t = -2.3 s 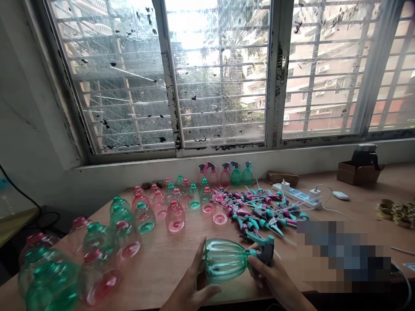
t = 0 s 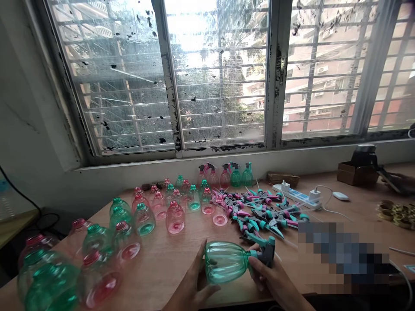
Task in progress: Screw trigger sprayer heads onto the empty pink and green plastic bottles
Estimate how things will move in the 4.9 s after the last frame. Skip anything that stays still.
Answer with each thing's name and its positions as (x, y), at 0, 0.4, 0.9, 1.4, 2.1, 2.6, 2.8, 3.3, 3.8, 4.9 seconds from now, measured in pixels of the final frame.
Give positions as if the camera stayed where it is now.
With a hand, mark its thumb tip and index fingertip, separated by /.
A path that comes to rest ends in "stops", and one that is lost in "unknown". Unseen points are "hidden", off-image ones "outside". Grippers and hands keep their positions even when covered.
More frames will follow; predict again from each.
grey and teal trigger sprayer head: (267, 253) (266, 253) (266, 251) (257, 243) (260, 247) stops
left hand: (219, 287)/(205, 239) (218, 287)/(211, 243) (214, 279)/(212, 242) (216, 281)/(204, 238) stops
right hand: (250, 254)/(252, 255) (250, 254)/(251, 253) (250, 253)/(251, 253) (244, 241)/(248, 246) (247, 246)/(248, 250) (246, 244)/(248, 251) (247, 245)/(248, 252) (247, 245)/(249, 252) stops

